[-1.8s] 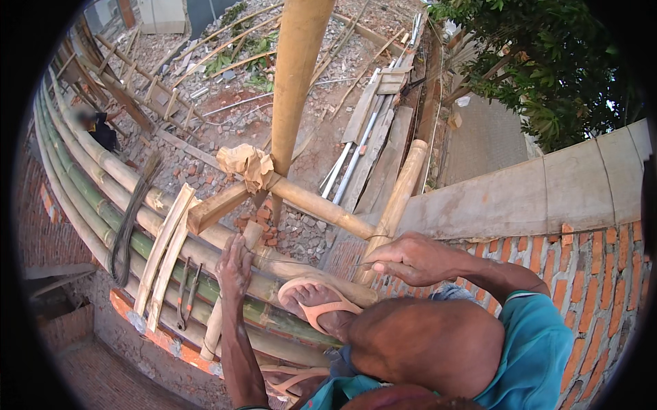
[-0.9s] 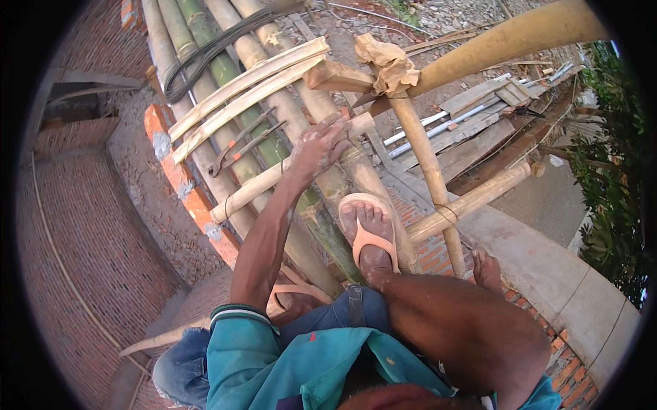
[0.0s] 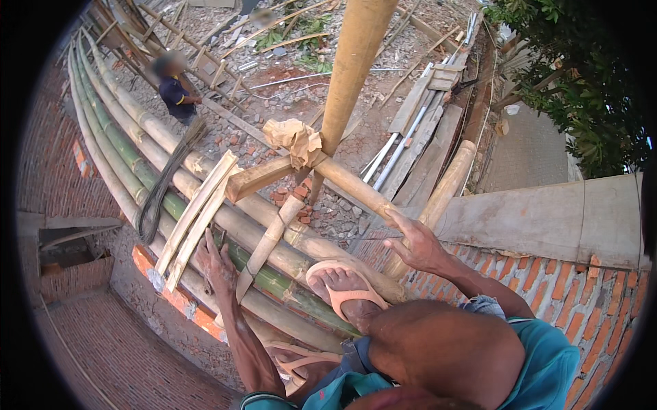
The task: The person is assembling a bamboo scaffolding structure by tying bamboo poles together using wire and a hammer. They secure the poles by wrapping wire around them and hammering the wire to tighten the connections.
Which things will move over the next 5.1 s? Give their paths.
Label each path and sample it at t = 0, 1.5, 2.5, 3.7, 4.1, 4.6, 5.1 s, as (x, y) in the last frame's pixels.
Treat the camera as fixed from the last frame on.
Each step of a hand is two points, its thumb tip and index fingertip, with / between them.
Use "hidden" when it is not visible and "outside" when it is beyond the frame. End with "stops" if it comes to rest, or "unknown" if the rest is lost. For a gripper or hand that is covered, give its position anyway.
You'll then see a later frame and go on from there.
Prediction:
metal pincers with orange-banded handles: (214, 256) (264, 277) (328, 197) (323, 219) (321, 225) (322, 232) (322, 232)
strand of tie wire: (372, 238) hidden (274, 221) (340, 227) (373, 248) (353, 247) (388, 261)
left hand: (224, 247)/(206, 229) (282, 268)/(280, 252) (282, 235)/(281, 237) (314, 223)/(324, 219) (314, 224)/(327, 218) (300, 225)/(316, 215) (305, 208)/(322, 216)
right hand: (392, 240)/(393, 208) (360, 182)/(353, 146) (342, 230)/(334, 222) (358, 219)/(339, 202) (361, 231)/(340, 210) (348, 246)/(365, 241) (353, 237)/(375, 233)

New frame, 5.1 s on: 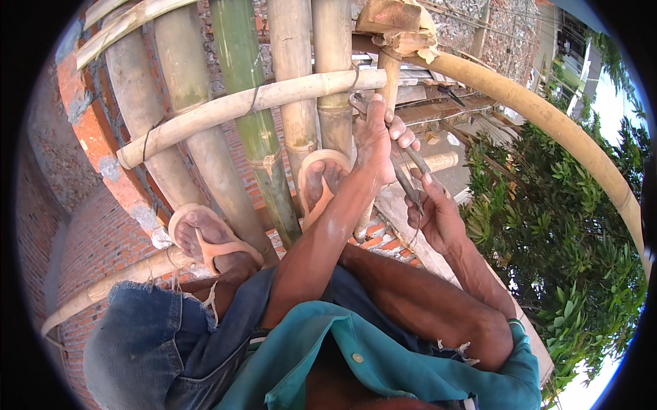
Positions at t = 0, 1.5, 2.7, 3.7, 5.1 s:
metal pincers with orange-banded handles: (392, 143) (391, 151) (378, 148) (389, 153) (383, 140)
strand of tie wire: (419, 217) hidden (416, 186) (430, 180) (443, 222)
left hand: (378, 94)/(387, 119) (379, 93)/(385, 112) (362, 101)/(385, 124) (372, 90)/(378, 107) (370, 89)/(381, 103)
right hand: (421, 181)/(408, 176) (393, 198)/(413, 175) (425, 194)/(419, 194) (417, 198)/(444, 160) (397, 168)/(389, 162)

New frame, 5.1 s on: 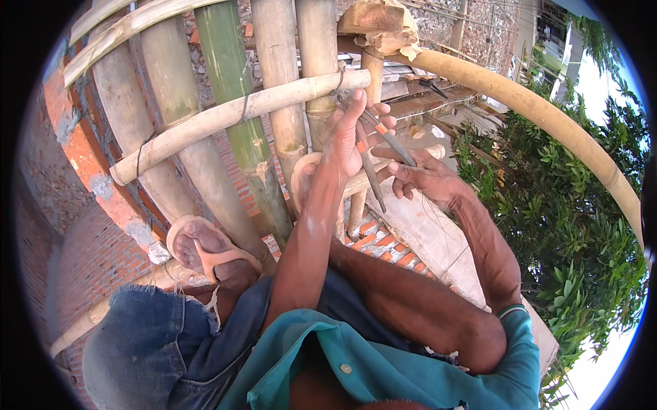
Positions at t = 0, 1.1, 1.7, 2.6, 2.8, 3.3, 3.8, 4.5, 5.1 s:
metal pincers with orange-banded handles: (372, 138) (382, 112) (379, 142) (380, 139) (382, 132) (377, 142) (372, 135) stops
strand of tie wire: (436, 213) hidden (409, 213) (410, 207) (414, 203) (425, 209) hidden hidden hidden
left hand: (356, 90)/(367, 103) (367, 76)/(375, 89) (361, 85)/(367, 108) (363, 93)/(370, 107) (372, 87)/(369, 105) (365, 86)/(365, 112) (357, 88)/(359, 108) (352, 85)/(351, 104) (360, 89)/(363, 106)
right hand: (387, 165)/(379, 159) (405, 125)/(405, 107) (382, 173)/(393, 150) (383, 155)/(384, 142) (379, 151)/(381, 142) (379, 173)/(376, 169) (396, 158)/(399, 140) (389, 154)/(393, 144) (392, 161)/(396, 143)

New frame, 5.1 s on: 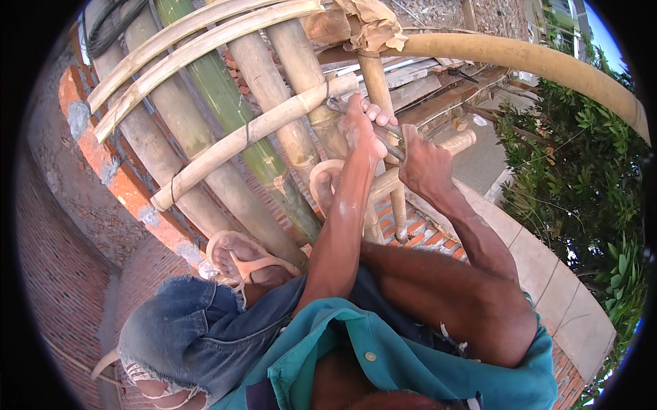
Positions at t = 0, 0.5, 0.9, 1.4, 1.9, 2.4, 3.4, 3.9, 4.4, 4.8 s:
metal pincers with orange-banded handles: (378, 131) (375, 137) (365, 135) (367, 140) (362, 139) (382, 142) (376, 145) (373, 142) (369, 148) (379, 137)
left hand: (357, 92)/(362, 107) (350, 95)/(356, 114) (344, 98)/(351, 113) (343, 97)/(351, 115) (344, 96)/(351, 115) (350, 91)/(364, 117) (352, 99)/(365, 117) (358, 97)/(361, 109) (357, 108)/(349, 109) (372, 105)/(360, 107)
right hand: (408, 154)/(407, 135) (400, 158)/(401, 142) (393, 161)/(395, 140) (397, 159)/(401, 149) (385, 166)/(389, 164) (387, 173)/(395, 163) (384, 179)/(398, 152) (385, 168)/(388, 173) (388, 165)/(369, 173) (398, 173)/(382, 180)

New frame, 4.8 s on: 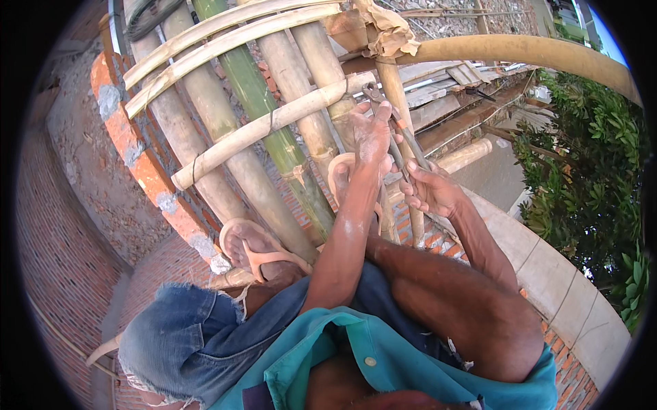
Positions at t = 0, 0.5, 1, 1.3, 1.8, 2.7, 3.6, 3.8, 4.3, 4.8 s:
metal pincers with orange-banded handles: (395, 133) (395, 126) (392, 124) (385, 122) (320, 108) (189, 53) (196, 53) stops
strand of tie wire: (436, 220) hidden hidden hidden hidden (416, 86) (277, 92) (250, 83) (195, 171) (477, 54)
left hand: (388, 102)/(378, 106) (383, 107)/(395, 124) (263, 122)/(282, 113) (348, 90)/(346, 95) (264, 83)/(292, 69) (227, 30)/(198, 18) outside unknown
right hand: (414, 164)/(399, 172) (406, 151)/(410, 148) (408, 143)/(412, 135) (396, 150)/(403, 152) (370, 149)/(376, 117) (437, 114)/(424, 121) (345, 156)/(334, 148) (353, 161)/(349, 154) (336, 201)/(326, 193) (481, 91)/(485, 78)

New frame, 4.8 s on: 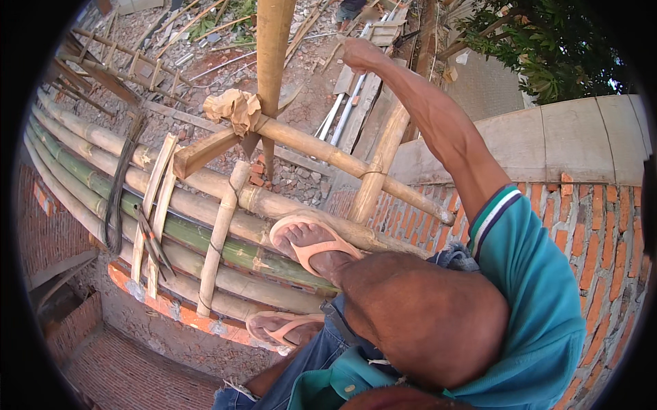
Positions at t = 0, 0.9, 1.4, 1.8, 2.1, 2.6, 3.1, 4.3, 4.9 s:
left hand: (83, 361)/(82, 357) (116, 353)/(117, 351) (138, 351)/(141, 349) (137, 331)/(141, 331) (138, 311)/(142, 311) (136, 301)/(140, 303) (136, 295)/(141, 298) (143, 280)/(141, 282) (143, 250)/(140, 245)
right hand: (349, 56)/(342, 43) (307, 235)/(289, 205) (333, 234)/(328, 207) (329, 233)/(327, 206) (327, 233)/(326, 209) (327, 235)/(328, 212) (327, 234)/(326, 211) (338, 226)/(332, 209) (350, 213)/(347, 201)

